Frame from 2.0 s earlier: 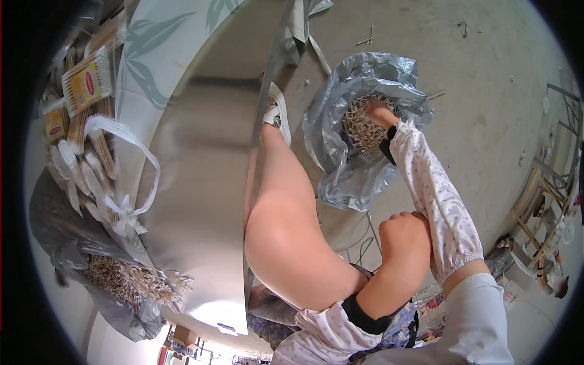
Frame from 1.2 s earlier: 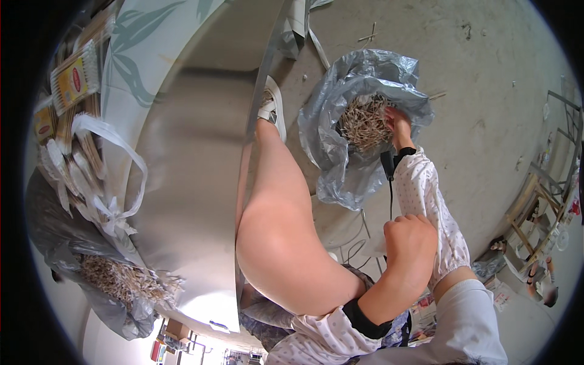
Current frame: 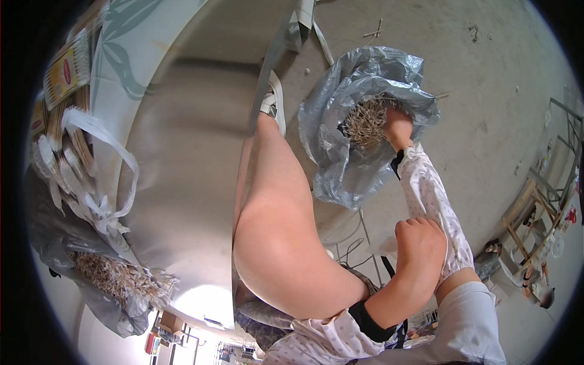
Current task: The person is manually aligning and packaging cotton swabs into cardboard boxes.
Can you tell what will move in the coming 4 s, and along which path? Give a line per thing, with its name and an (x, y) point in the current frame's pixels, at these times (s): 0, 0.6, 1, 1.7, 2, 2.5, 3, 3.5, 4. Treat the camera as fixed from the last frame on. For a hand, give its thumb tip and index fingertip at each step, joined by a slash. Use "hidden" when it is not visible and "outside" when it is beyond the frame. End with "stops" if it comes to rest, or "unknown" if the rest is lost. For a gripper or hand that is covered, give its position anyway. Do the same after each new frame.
crumpled white plastic wrapper: hidden (373, 103) (381, 125) (415, 173) (387, 266) (312, 349) (334, 339) (388, 268) (379, 213)
left hand: (419, 243)/(422, 234) (419, 234)/(420, 227) (398, 222)/(398, 216) (393, 187)/(385, 182) (377, 271)/(373, 268) (307, 347)/(298, 342) (336, 339)/(335, 331) (410, 294)/(403, 296) (383, 227)/(367, 223)
right hand: (388, 119)/(388, 111) (382, 100)/(380, 94) (391, 122)/(388, 114) (427, 172)/(425, 155) (396, 277)/(396, 282) (331, 353)/(321, 360) (352, 345)/(344, 350) (414, 263)/(424, 262) (417, 200)/(418, 191)

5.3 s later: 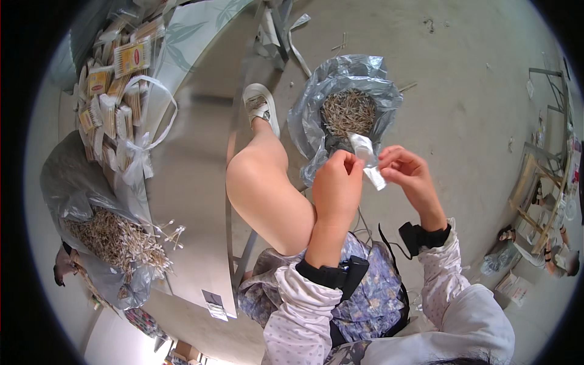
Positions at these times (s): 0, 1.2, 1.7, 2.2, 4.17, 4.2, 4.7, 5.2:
crumpled white plastic wrapper: (367, 161) (375, 182) (379, 192) (371, 226) hidden hidden hidden hidden
left hand: (360, 161)/(355, 165) (381, 203)/(377, 204) (376, 197)/(373, 173) (387, 232)/(376, 214) (376, 314)/(376, 311) (376, 312)/(376, 309) (307, 312)/(307, 310) (250, 302)/(247, 299)
right hand: (383, 174)/(381, 159) (378, 190)/(387, 191) (379, 190)/(375, 185) (393, 215)/(386, 215) outside outside outside unknown

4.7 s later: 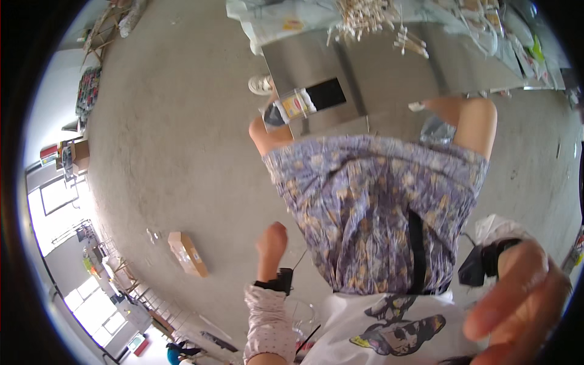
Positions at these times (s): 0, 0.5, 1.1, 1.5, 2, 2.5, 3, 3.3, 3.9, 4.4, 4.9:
small bunch of cotton swabs: (411, 43) (411, 43) (398, 44) (389, 76) (386, 71) (398, 61) (413, 57) (413, 57) (413, 57) (413, 57) (394, 61)
left hand: (281, 230)/(281, 229) (362, 139)/(365, 134) (352, 164)/(358, 159) (348, 72)/(342, 60) (342, 50)/(338, 50) (359, 76)/(350, 68) (380, 92)/(378, 88) (396, 84)/(391, 80) (402, 47)/(399, 41) (393, 64)/(379, 51) (386, 70)/(382, 60)

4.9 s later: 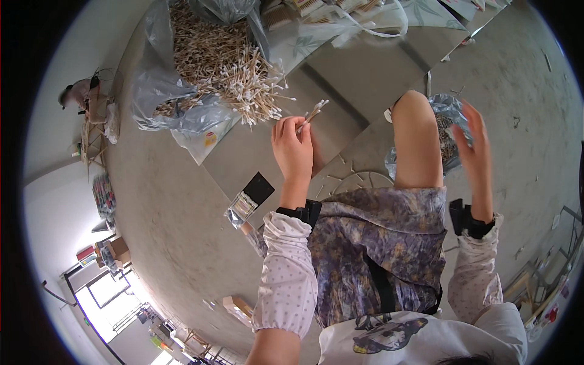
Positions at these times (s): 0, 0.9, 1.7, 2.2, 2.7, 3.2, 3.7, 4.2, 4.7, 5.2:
small bunch of cotton swabs: (312, 114) (307, 136) (300, 149) (287, 147) (297, 147) (297, 150) (296, 149) (301, 138) stops
left hand: (310, 127)/(301, 121) (278, 147)/(277, 142) (290, 153)/(285, 142) (289, 152)/(273, 143) (278, 160)/(274, 149) (283, 155)/(279, 151) (268, 160)/(264, 157) (281, 123)/(276, 124) (352, 168)/(349, 164) (314, 154)/(287, 131)
right hand: (455, 125)/(462, 104) (325, 132)/(321, 129) (314, 147)/(308, 143) (313, 150)/(305, 146) (316, 139)/(292, 124) (318, 141)/(301, 138) (311, 141)/(300, 135) (322, 123)/(311, 114) (391, 134)/(371, 140) (471, 128)/(473, 115)

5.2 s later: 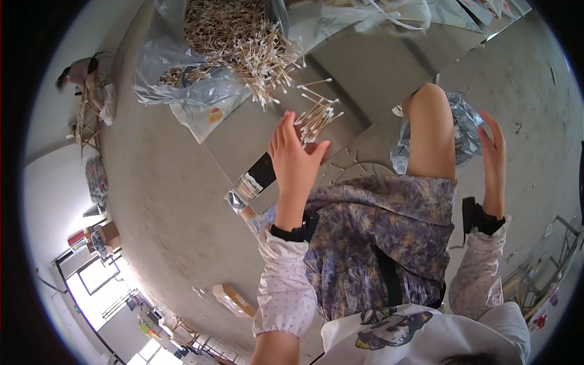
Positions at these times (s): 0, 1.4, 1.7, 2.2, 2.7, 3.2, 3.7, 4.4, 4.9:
small bunch of cotton swabs: (318, 120) (310, 114) (311, 112) (312, 108) (306, 109) (299, 115) (306, 115) (309, 114) (324, 126)
left hand: (321, 140)/(294, 114) (304, 135)/(293, 113) (342, 130)/(300, 106) (347, 124)/(298, 106) (322, 122)/(276, 104) (308, 128)/(281, 112) (332, 129)/(290, 110) (341, 128)/(297, 101) (346, 138)/(304, 111)
right hand: (478, 126)/(480, 113) (361, 107)/(352, 100) (350, 101)/(342, 97) (348, 103)/(340, 100) (348, 99)/(341, 99) (348, 104)/(333, 101) stops

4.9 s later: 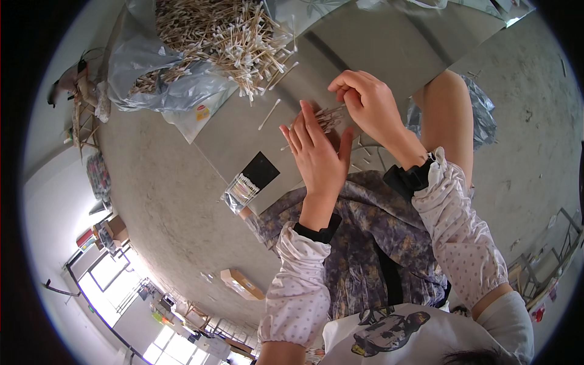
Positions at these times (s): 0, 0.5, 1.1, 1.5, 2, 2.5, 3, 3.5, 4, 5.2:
small bunch of cotton swabs: (326, 119) (307, 92) (313, 102) (306, 111) (306, 111) (306, 111) (306, 112) (307, 115) (312, 120) (309, 112)
left hand: (352, 129)/(304, 100) (343, 99)/(289, 75) (339, 111)/(289, 90) (265, 125)/(267, 107) (262, 120)/(249, 102) (243, 143)/(240, 126) (254, 134)/(252, 112) (252, 123)/(253, 97) (261, 139)/(260, 112) (359, 138)/(293, 97)
right hand: (351, 91)/(334, 87) (347, 89)/(335, 85) (348, 87)/(337, 84) (348, 89)/(337, 87) (350, 70)/(340, 59) (341, 62)/(330, 47) (327, 73)/(313, 57) (325, 64)/(304, 56) (333, 77)/(312, 67) (352, 80)/(338, 69)

